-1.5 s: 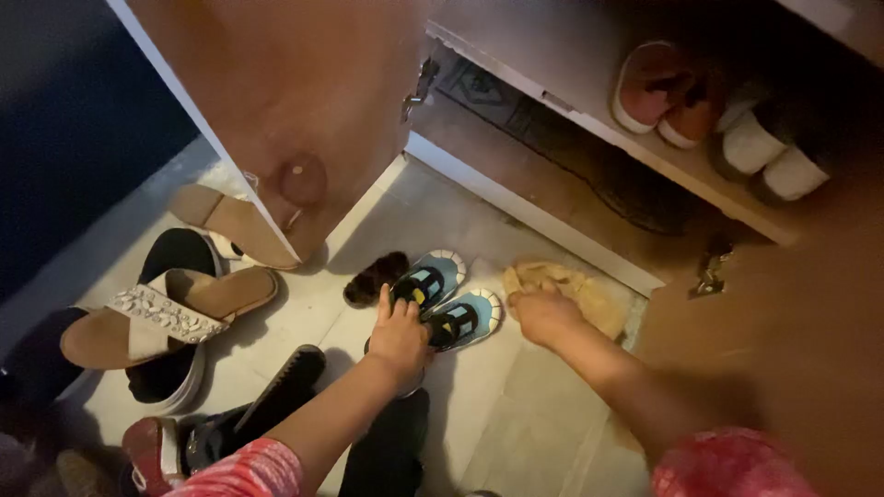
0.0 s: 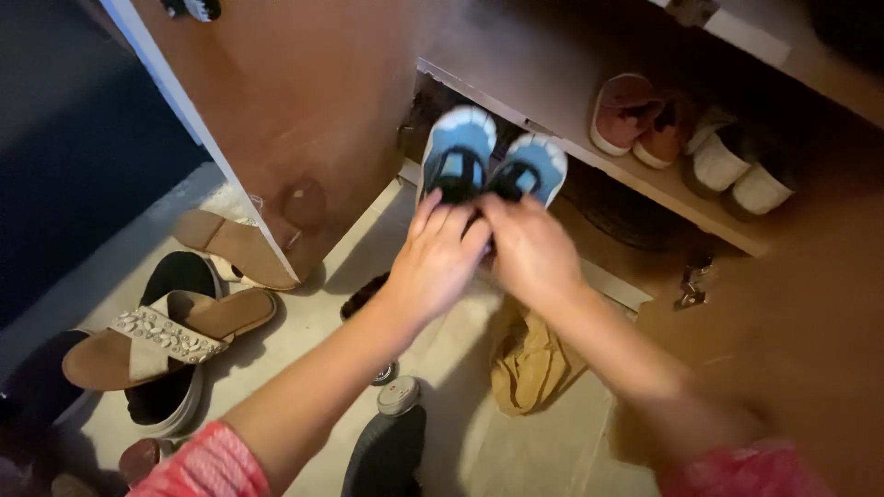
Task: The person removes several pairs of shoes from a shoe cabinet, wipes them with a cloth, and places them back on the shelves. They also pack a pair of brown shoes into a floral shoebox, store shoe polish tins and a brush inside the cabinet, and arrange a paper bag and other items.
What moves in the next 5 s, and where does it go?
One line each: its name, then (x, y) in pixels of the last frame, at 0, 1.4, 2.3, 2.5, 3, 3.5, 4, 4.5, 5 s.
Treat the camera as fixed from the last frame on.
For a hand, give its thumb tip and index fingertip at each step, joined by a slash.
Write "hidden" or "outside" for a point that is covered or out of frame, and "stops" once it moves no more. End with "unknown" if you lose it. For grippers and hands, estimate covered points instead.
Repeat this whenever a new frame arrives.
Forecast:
blue and black toddler sneaker: (456, 159) hidden (543, 66) stops
blue and black toddler sneaker: (526, 177) (529, 116) (566, 98) stops
tan sandal with white cross straps: (168, 338) (168, 338) (168, 338) (168, 338) (156, 322) (115, 336) (139, 354) (103, 355) (50, 353)
tan sandal with white cross straps: (235, 248) (235, 248) (235, 248) (235, 248) (235, 248) (235, 248) (213, 240) (185, 230) (175, 279)
left hand: (477, 248)/(484, 225) (490, 124)/(494, 102) (206, 363)/(221, 294) (133, 385)/(144, 311) (56, 374)/(51, 307) (89, 366)/(54, 311) (74, 411)/(57, 339) (12, 384)/(16, 336) outside
right hand: (500, 248)/(485, 208) (531, 155)/(558, 98) (332, 339)/(301, 295) (273, 362)/(237, 318) (183, 369)/(175, 314) (124, 382)/(125, 332) (211, 309)/(197, 286) (182, 273)/(173, 266) (54, 235)/(69, 219)

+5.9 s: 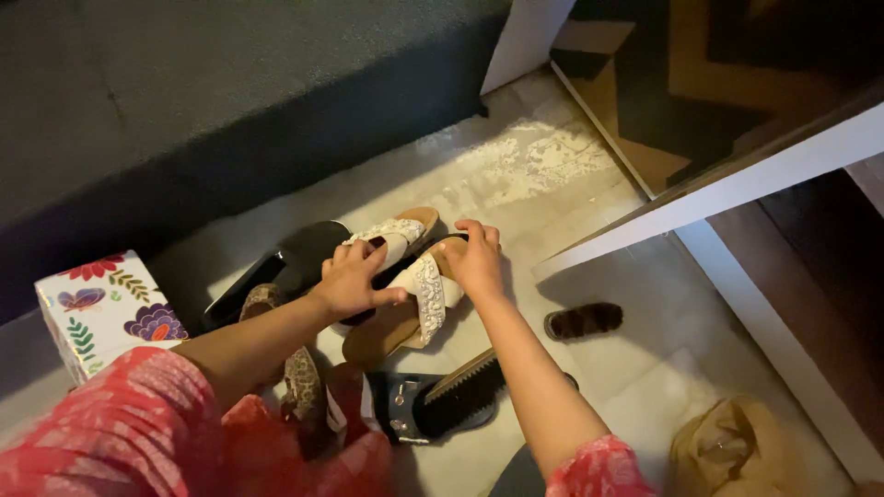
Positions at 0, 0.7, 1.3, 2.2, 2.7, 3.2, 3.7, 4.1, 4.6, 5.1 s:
yellow cloth: (732, 449) (732, 449) outside (743, 398) (717, 391) (723, 430) (831, 472) stops
tan sandal with white cross straps: (387, 242) (401, 246) (621, 365) (611, 362) (608, 358) (632, 349) (683, 309) (703, 306) outside outside
tan sandal with white cross straps: (412, 304) (408, 306) (556, 424) (573, 413) (574, 409) (609, 404) (706, 338) (744, 337) outside outside
left hand: (403, 299)/(387, 249) (382, 294)/(386, 278) (554, 393)/(560, 381) (593, 383)/(604, 378) (590, 377)/(606, 369) (614, 372)/(623, 364) (678, 345)/(664, 329) (707, 340)/(686, 327) outside outside
right hand: (443, 248)/(460, 225) (532, 307)/(527, 292) (711, 463)/(738, 443) (686, 402)/(680, 385) (683, 385)/(681, 378) (703, 439)/(694, 429) (713, 386)/(702, 373) (723, 365)/(725, 345) outside outside

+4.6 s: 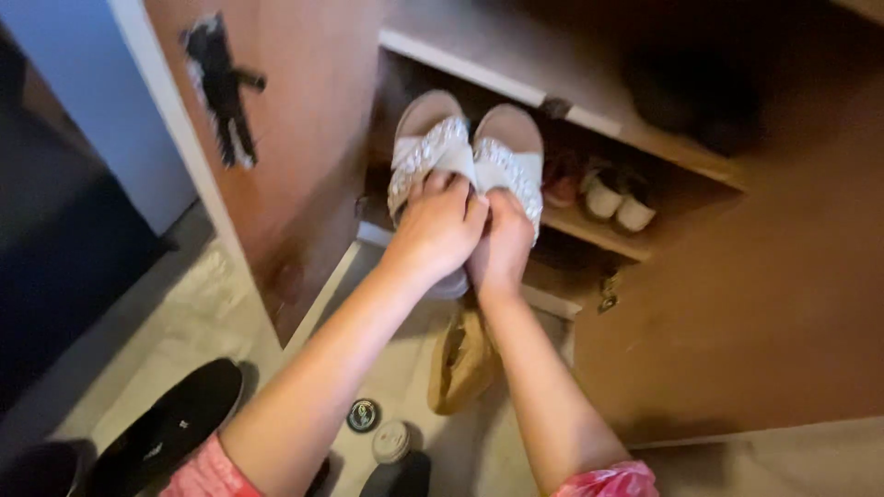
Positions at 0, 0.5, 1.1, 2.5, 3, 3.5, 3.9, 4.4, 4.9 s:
tan sandal with white cross straps: (430, 155) (561, 30) (536, 43) (572, 43) hidden hidden hidden hidden hidden
tan sandal with white cross straps: (507, 168) (630, 48) (590, 84) (630, 56) hidden hidden hidden hidden hidden
navy sandal with charms: outside outside outside outside outside outside outside (216, 428) (222, 445)
navy sandal with charms: (398, 478) (398, 478) (398, 478) (398, 478) (398, 478) outside outside (336, 444) (350, 442)
small white flat with red sole: outside outside outside outside outside outside outside (173, 393) (182, 400)
left hand: (482, 196)/(470, 173) (566, 97)/(578, 42) (549, 88)/(558, 55) (454, 179)/(450, 141) (326, 363)/(332, 316) outside/(216, 484) outside/(238, 491) (273, 441)/(259, 425) (282, 453)/(268, 435)
right hand: (476, 200)/(481, 206) (582, 66)/(586, 78) (585, 40)/(580, 50) (468, 172)/(467, 153) (384, 451)/(366, 429) outside (358, 482)/(332, 471) (372, 387)/(356, 377) (401, 386)/(383, 378)

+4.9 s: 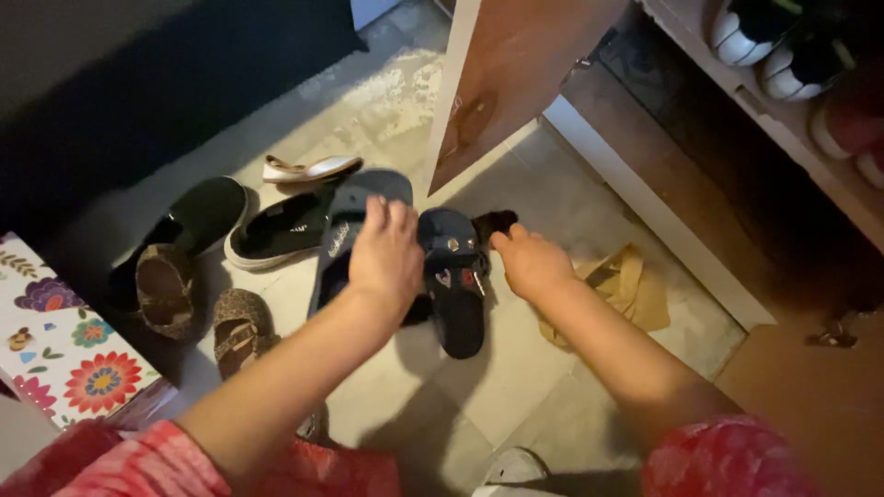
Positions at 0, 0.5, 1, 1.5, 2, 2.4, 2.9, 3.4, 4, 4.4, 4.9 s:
yellow cloth: (619, 290) (619, 290) (614, 313) (605, 310) (579, 295) (636, 308) stops
navy sandal with charms: (356, 237) (397, 282) (395, 282) (422, 291) (469, 282) (501, 259) (502, 279) (516, 257) (671, 241) (670, 226) (700, 218)
navy sandal with charms: (453, 280) (453, 280) (472, 294) (495, 317) (536, 333) (576, 297) (565, 300) (573, 259) (728, 228) (724, 221) (738, 207)
left hand: (403, 266)/(394, 246) (427, 325)/(420, 302) (473, 308)/(422, 279) (459, 329)/(440, 322) (494, 332)/(491, 312) (533, 292)/(519, 289) (530, 323)/(518, 321) (562, 295)/(549, 275) (606, 289)/(604, 269) (588, 289)/(585, 274) (569, 285)/(565, 273)
right hand: (515, 260)/(501, 246) (545, 270)/(549, 251) (564, 361)/(576, 282) (619, 292)/(627, 279) (590, 299)/(579, 282) (597, 298)/(605, 286) (518, 330)/(532, 307) (537, 283)/(545, 277) (694, 247)/(714, 247) (691, 237)/(705, 240) (727, 223)/(745, 222)

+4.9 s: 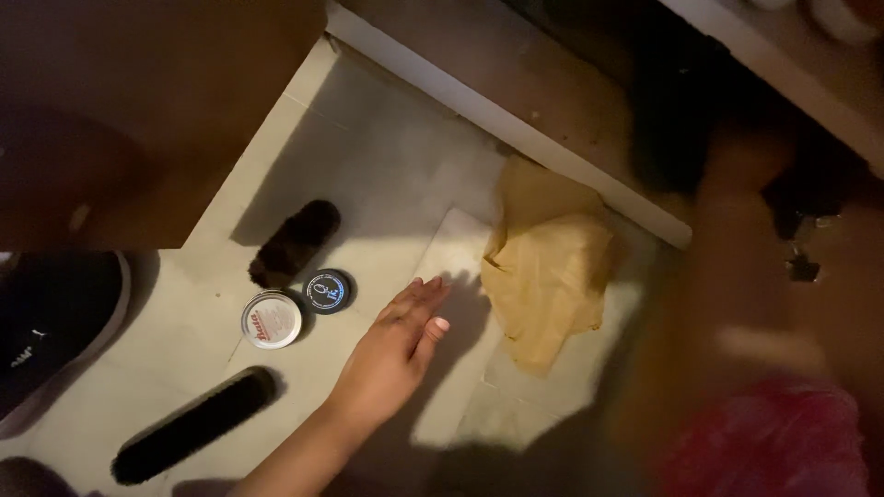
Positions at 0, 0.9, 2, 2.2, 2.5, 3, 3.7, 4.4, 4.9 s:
yellow cloth: (548, 276) (548, 276) (548, 276) (548, 276) (548, 276) (548, 276) (573, 326) (382, 247) (268, 327)
navy sandal with charms: (677, 117) (798, 153) stops
navy sandal with charms: (739, 97) hidden hidden hidden hidden (857, 183) stops
black slip-on sneaker with white sole: (48, 331) (48, 331) (35, 331) (48, 340) (130, 380) (369, 340) (416, 310) (417, 323) (454, 298)
black slip-on sneaker with white sole: outside outside outside outside outside (254, 325) (329, 290) (312, 307) (319, 317)
left hand: (442, 321)/(444, 288) (285, 379)/(240, 303) outside outside outside (255, 386)/(268, 336) (336, 346)/(355, 298) (346, 351)/(366, 309) (365, 345)/(376, 328)
right hand: (722, 118)/(752, 109) (301, 304)/(310, 249) outside outside outside outside/(272, 474) (529, 332)/(547, 272) (419, 280)/(394, 253) (329, 344)/(299, 314)

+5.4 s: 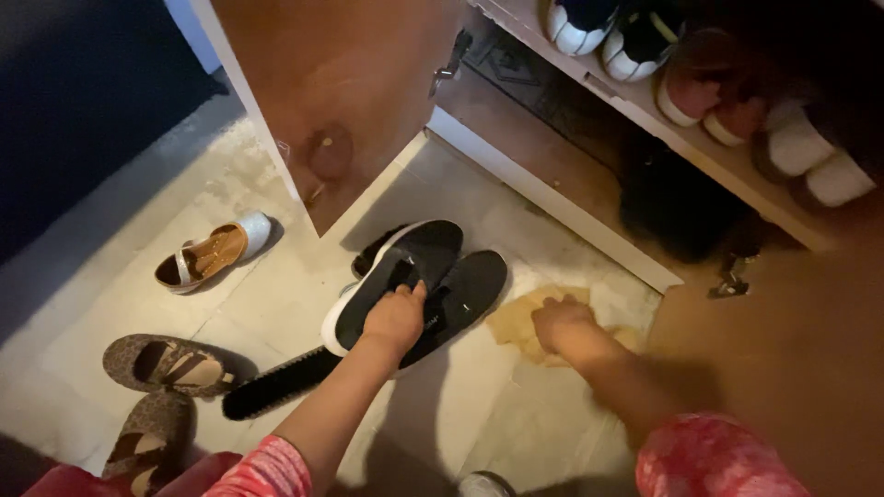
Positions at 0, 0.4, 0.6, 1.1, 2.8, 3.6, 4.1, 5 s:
yellow cloth: (539, 322) (583, 318) stops
black slip-on sneaker with white sole: (453, 304) (491, 260) (500, 253) (543, 239) hidden hidden hidden hidden
black slip-on sneaker with white sole: (395, 283) (417, 258) (425, 260) (454, 238) hidden hidden hidden hidden
brown patterned strap shoe: (166, 366) (166, 366) (166, 366) (166, 366) hidden (161, 356) (177, 341) (290, 292)
brown patterned strap shoe: (148, 439) (148, 439) (148, 439) (148, 439) (148, 439) (148, 439) (140, 448) (257, 238)
left hand: (410, 306)/(419, 281) (443, 285)/(437, 262) (461, 280)/(449, 259) (487, 270)/(477, 228) (522, 50)/outside (96, 409)/(121, 403) (100, 462)/(125, 422) (198, 301)/(198, 252)
right hand: (549, 346)/(542, 321) (446, 357)/(460, 315) (462, 355)/(463, 318) (490, 337)/(470, 308) unknown

